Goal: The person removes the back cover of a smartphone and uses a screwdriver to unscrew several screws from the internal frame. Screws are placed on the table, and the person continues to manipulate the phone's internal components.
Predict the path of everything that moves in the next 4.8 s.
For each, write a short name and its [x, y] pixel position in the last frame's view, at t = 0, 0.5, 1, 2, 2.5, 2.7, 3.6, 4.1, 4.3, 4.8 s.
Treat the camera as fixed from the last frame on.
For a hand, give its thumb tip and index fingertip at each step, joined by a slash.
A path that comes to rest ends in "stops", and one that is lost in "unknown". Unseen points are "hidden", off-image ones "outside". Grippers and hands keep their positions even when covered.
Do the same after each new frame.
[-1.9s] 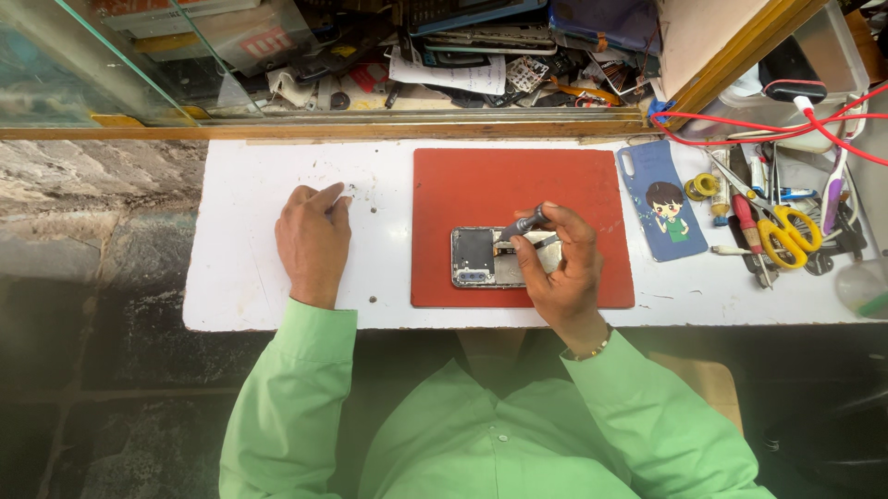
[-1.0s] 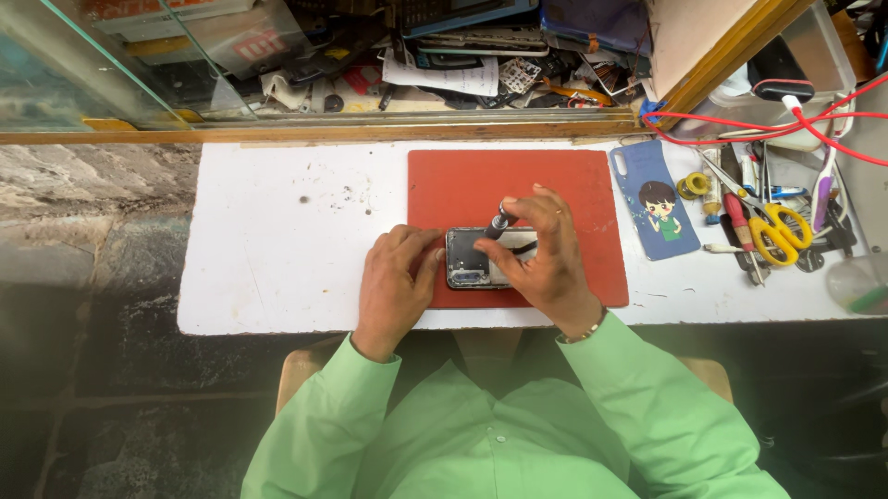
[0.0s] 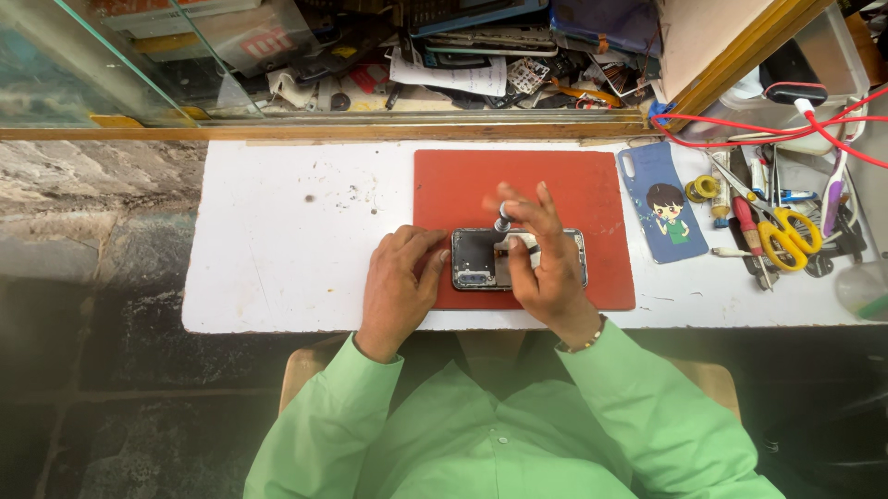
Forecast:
silver precision screwdriver: [502, 222] [500, 221] [506, 219] [501, 224] [508, 223] [505, 223] [522, 225] [529, 236] [529, 245] [509, 263]
left hand: [443, 252]/[443, 235] [445, 252]/[445, 235] [445, 253]/[443, 235] [446, 251]/[444, 235] [445, 252]/[443, 236] [446, 252]/[444, 236] [453, 258]/[449, 236] [482, 264]/[479, 257] [422, 233]/[415, 231] [366, 215]/[361, 209]
right hand: [503, 240]/[509, 205] [492, 244]/[507, 205] [495, 238]/[514, 200] [492, 243]/[514, 211] [491, 241]/[519, 212] [492, 240]/[514, 206] [518, 243]/[545, 211] [524, 254]/[569, 219] [521, 265]/[565, 231] [501, 284]/[531, 248]

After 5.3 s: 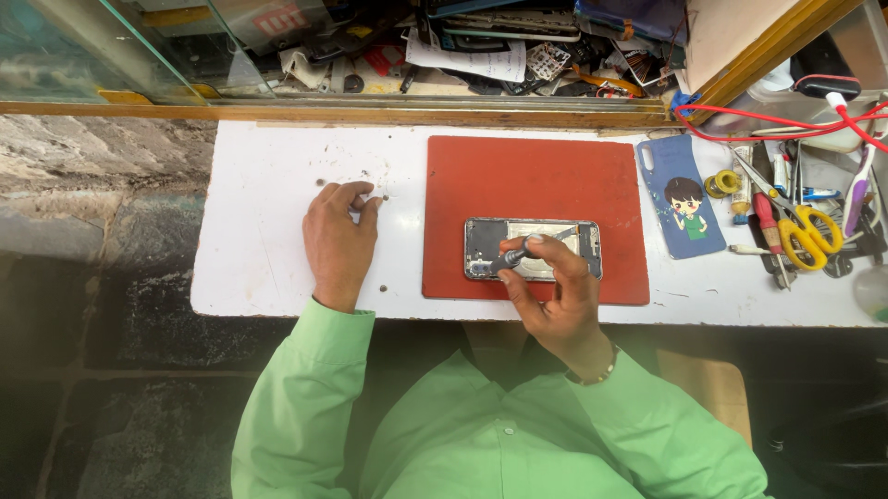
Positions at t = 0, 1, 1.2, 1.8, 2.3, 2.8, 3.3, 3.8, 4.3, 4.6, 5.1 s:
silver precision screwdriver: [513, 256] [506, 255] [503, 256] [476, 256] [481, 252] [481, 256] stops
right hand: [502, 276]/[532, 242] [495, 277]/[526, 248] [491, 276]/[518, 246] [463, 276]/[479, 244] [470, 274]/[481, 240] [484, 273]/[482, 246] [473, 275]/[483, 243] [482, 268]/[483, 241] [484, 274]/[480, 244] [476, 277]/[485, 237] [486, 272]/[496, 245]

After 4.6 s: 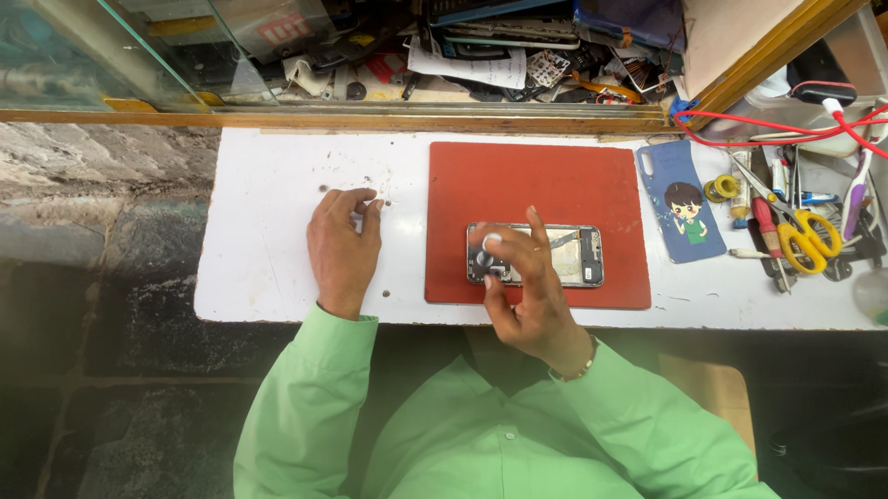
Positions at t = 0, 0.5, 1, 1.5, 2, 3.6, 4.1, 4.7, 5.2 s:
silver precision screwdriver: [486, 256] [490, 260] [518, 249] [512, 242] [502, 242] [478, 244] [480, 235] [479, 237] [474, 240]
left hand: [379, 203]/[373, 198] [383, 200]/[380, 197] [473, 278]/[470, 255] [391, 213]/[384, 212] [370, 206]/[365, 199] unknown
right hand: [478, 282]/[487, 242] [488, 277]/[498, 251] [512, 269]/[553, 233] [503, 264]/[540, 224] [491, 263]/[515, 228] [485, 266]/[484, 232] [480, 263]/[487, 223] [478, 263]/[482, 223] [486, 258]/[475, 222]

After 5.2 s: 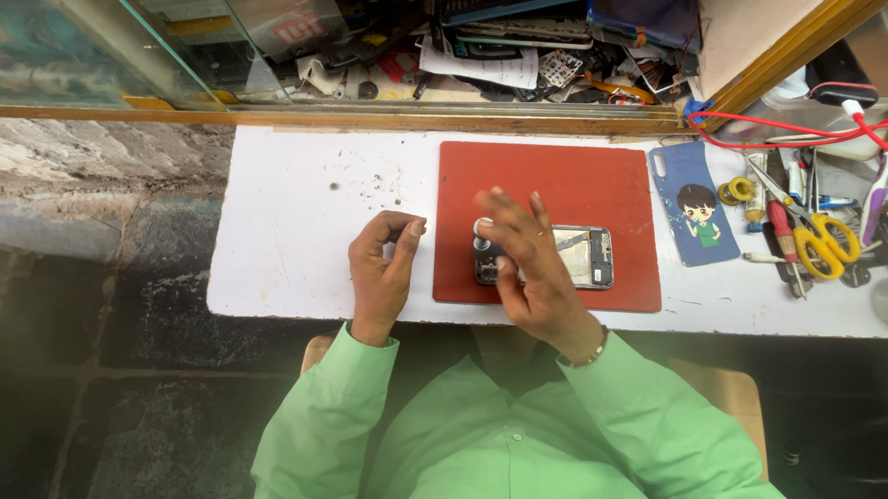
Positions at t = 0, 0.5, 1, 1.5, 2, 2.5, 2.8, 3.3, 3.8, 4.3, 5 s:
silver precision screwdriver: [483, 240] [492, 236] [516, 235] [516, 238] [531, 242] [517, 249] [511, 245] [504, 241] stops
left hand: [417, 223]/[422, 224] [427, 226]/[430, 224] [456, 260]/[458, 237] [471, 269]/[469, 260] [416, 220]/[409, 224] [411, 218]/[401, 226] [413, 219]/[401, 225] [414, 218]/[398, 212] stops
right hand: [495, 258]/[485, 222] [483, 261]/[498, 219] [507, 259]/[535, 217] [505, 261]/[550, 218] [517, 267]/[550, 226] [503, 268]/[532, 234] [487, 264]/[524, 231] [492, 267]/[511, 224] [501, 257]/[504, 227] stops

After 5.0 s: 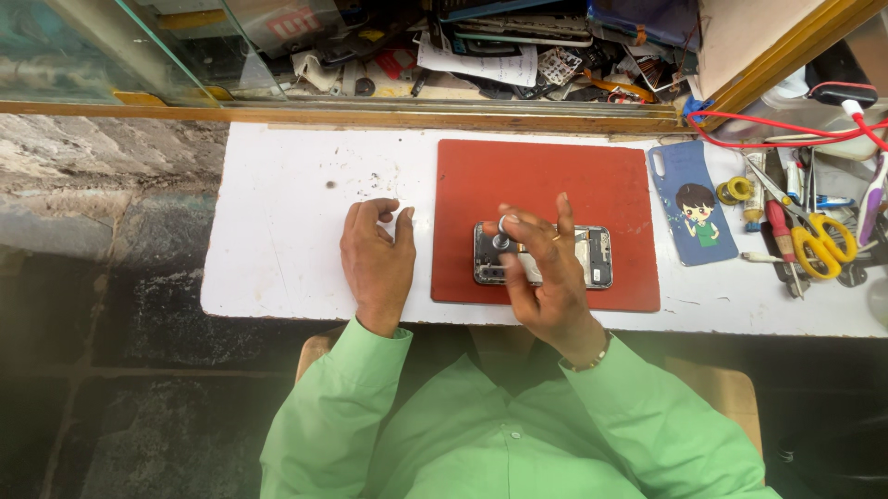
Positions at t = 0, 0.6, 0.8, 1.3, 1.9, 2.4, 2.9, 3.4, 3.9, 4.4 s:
silver precision screwdriver: [501, 240] [510, 241] [521, 234] [517, 233] [516, 232] [494, 230] [497, 230] [569, 234] [564, 248] [529, 223]
left hand: [410, 213]/[397, 208] [436, 224]/[436, 214] [467, 262]/[468, 232] [462, 252]/[458, 246] [406, 214]/[402, 206] [408, 214]/[401, 204] [440, 227]/[429, 200] [493, 295]/[478, 219] stops
right hand: [504, 257]/[503, 225] [502, 258]/[524, 225] [510, 256]/[543, 218] [506, 255]/[548, 215] [502, 250]/[532, 213] [479, 249]/[497, 212] [496, 249]/[507, 213] [559, 251]/[620, 219] [550, 265]/[611, 239] [523, 239]/[571, 207]

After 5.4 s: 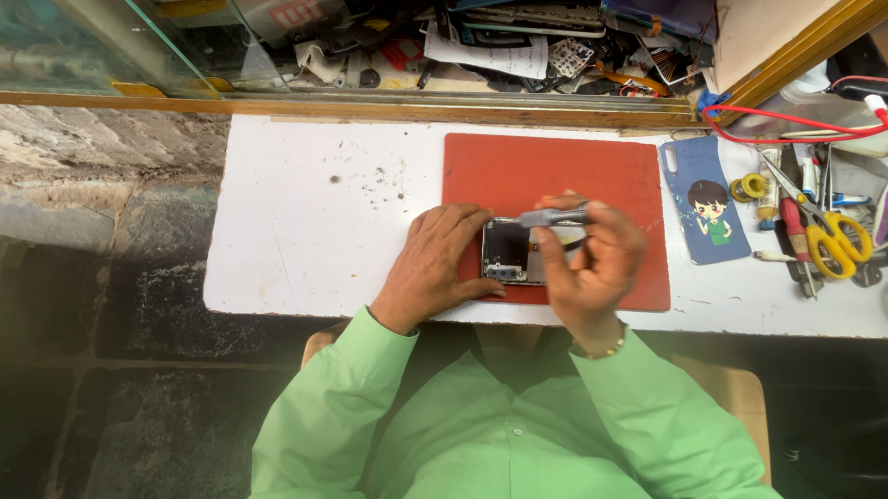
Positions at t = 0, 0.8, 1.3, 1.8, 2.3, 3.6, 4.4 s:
silver precision screwdriver: [551, 218] [682, 267] [591, 229] [569, 217] [544, 199] [534, 198] [527, 198]
right hand: [542, 233]/[595, 209] [663, 276]/[746, 272] [582, 245]/[645, 221] [560, 232]/[608, 204] [538, 215]/[563, 173] [526, 221]/[547, 173] [529, 220]/[539, 174]

